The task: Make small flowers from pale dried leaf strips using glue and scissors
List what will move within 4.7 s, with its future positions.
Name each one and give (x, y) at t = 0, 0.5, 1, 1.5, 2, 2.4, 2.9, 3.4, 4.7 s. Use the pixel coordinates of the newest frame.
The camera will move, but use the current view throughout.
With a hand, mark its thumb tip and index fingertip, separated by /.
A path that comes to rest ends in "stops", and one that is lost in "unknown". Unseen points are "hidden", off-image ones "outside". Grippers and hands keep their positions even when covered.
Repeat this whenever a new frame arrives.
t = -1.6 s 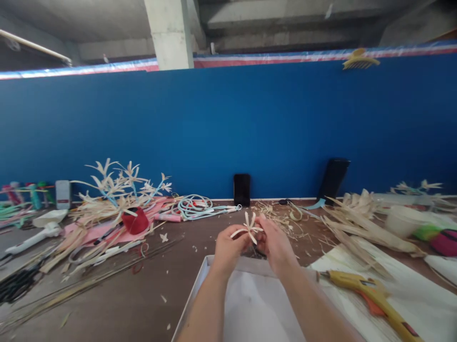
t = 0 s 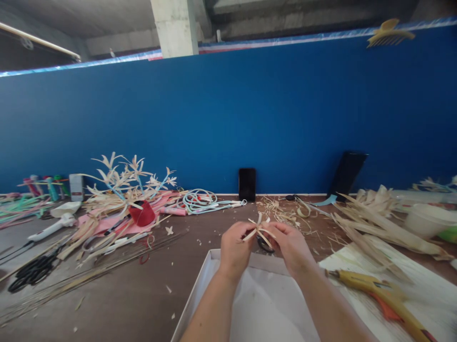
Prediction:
right hand: (264, 224)/(262, 232) (263, 223)/(262, 233) (263, 223)/(262, 233) (278, 216)/(263, 224) (266, 222)/(262, 226) (264, 225)/(261, 232) (265, 225)/(264, 234) (264, 226)/(263, 234) (254, 232)/(251, 229)

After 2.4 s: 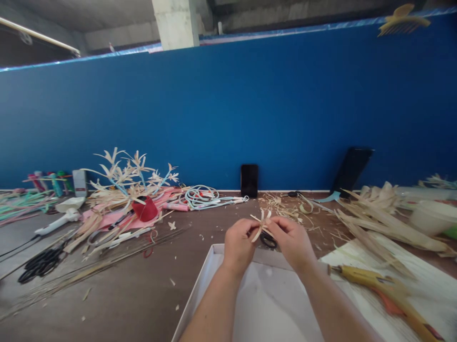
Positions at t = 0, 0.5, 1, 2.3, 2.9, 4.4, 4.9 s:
small pale leaf-strip flower: (263, 223) (264, 224) (263, 224) (254, 219) (256, 218) stops
left hand: (260, 228)/(265, 226) (261, 228)/(266, 227) (260, 228)/(266, 227) (258, 223)/(256, 222) (257, 221)/(257, 220) (258, 225)/(261, 222) (257, 225)/(260, 223)
right hand: (267, 220)/(264, 227) (268, 221)/(267, 229) (267, 221)/(266, 229) (257, 227)/(253, 224) (258, 225)/(255, 223) (266, 219)/(263, 228) (265, 220)/(264, 229)

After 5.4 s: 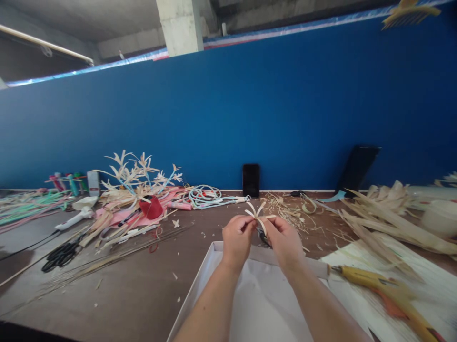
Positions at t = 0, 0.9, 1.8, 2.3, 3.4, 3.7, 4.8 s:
right hand: (262, 217)/(260, 225) (267, 215)/(266, 218) (264, 216)/(264, 218) (265, 217)/(264, 220) (263, 219)/(260, 211) (258, 223)/(254, 219) (256, 226)/(253, 223)

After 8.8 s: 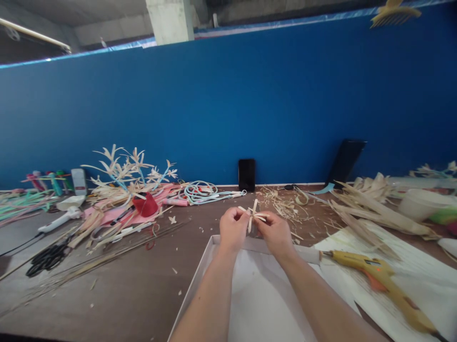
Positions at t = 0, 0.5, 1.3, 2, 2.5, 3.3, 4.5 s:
small pale leaf-strip flower: (253, 214) (252, 212) (266, 204) (254, 206) (241, 200) (235, 198) (228, 201)
small black-handled scissors: hidden hidden (262, 228) (262, 228) (262, 228) (258, 213) (264, 223)
left hand: (249, 211)/(248, 219) (248, 208)/(248, 214) (253, 212)/(254, 212) (253, 212)/(251, 207) (244, 206)/(243, 205) (235, 205)/(237, 202) (228, 205)/(230, 202)
right hand: (252, 217)/(253, 217) (254, 215)/(253, 214) (262, 208)/(260, 205) (255, 212)/(254, 209) (273, 201)/(272, 198) (261, 219)/(257, 210) (259, 219)/(251, 215)

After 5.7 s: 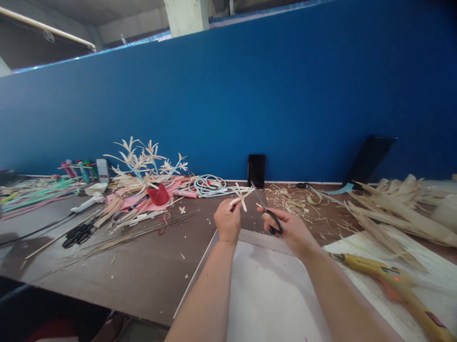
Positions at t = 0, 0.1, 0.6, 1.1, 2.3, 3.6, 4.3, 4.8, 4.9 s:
small pale leaf-strip flower: (242, 197) (242, 197) (244, 198) (243, 196) (269, 212) stops
small black-handled scissors: (270, 217) (270, 217) (267, 212) (273, 209) (291, 202) (292, 202) (290, 203) (293, 201) (297, 201)
left hand: (239, 202)/(243, 200) (240, 202)/(243, 201) (242, 204)/(246, 202) (241, 202)/(244, 200) (269, 217)/(268, 216) stops
right hand: (265, 213)/(258, 208) (266, 213)/(259, 208) (264, 212)/(258, 207) (271, 208)/(265, 204) (278, 208)/(279, 198) (278, 210)/(279, 200) (279, 210)/(280, 200) (281, 203)/(282, 197) (286, 200)/(285, 196)

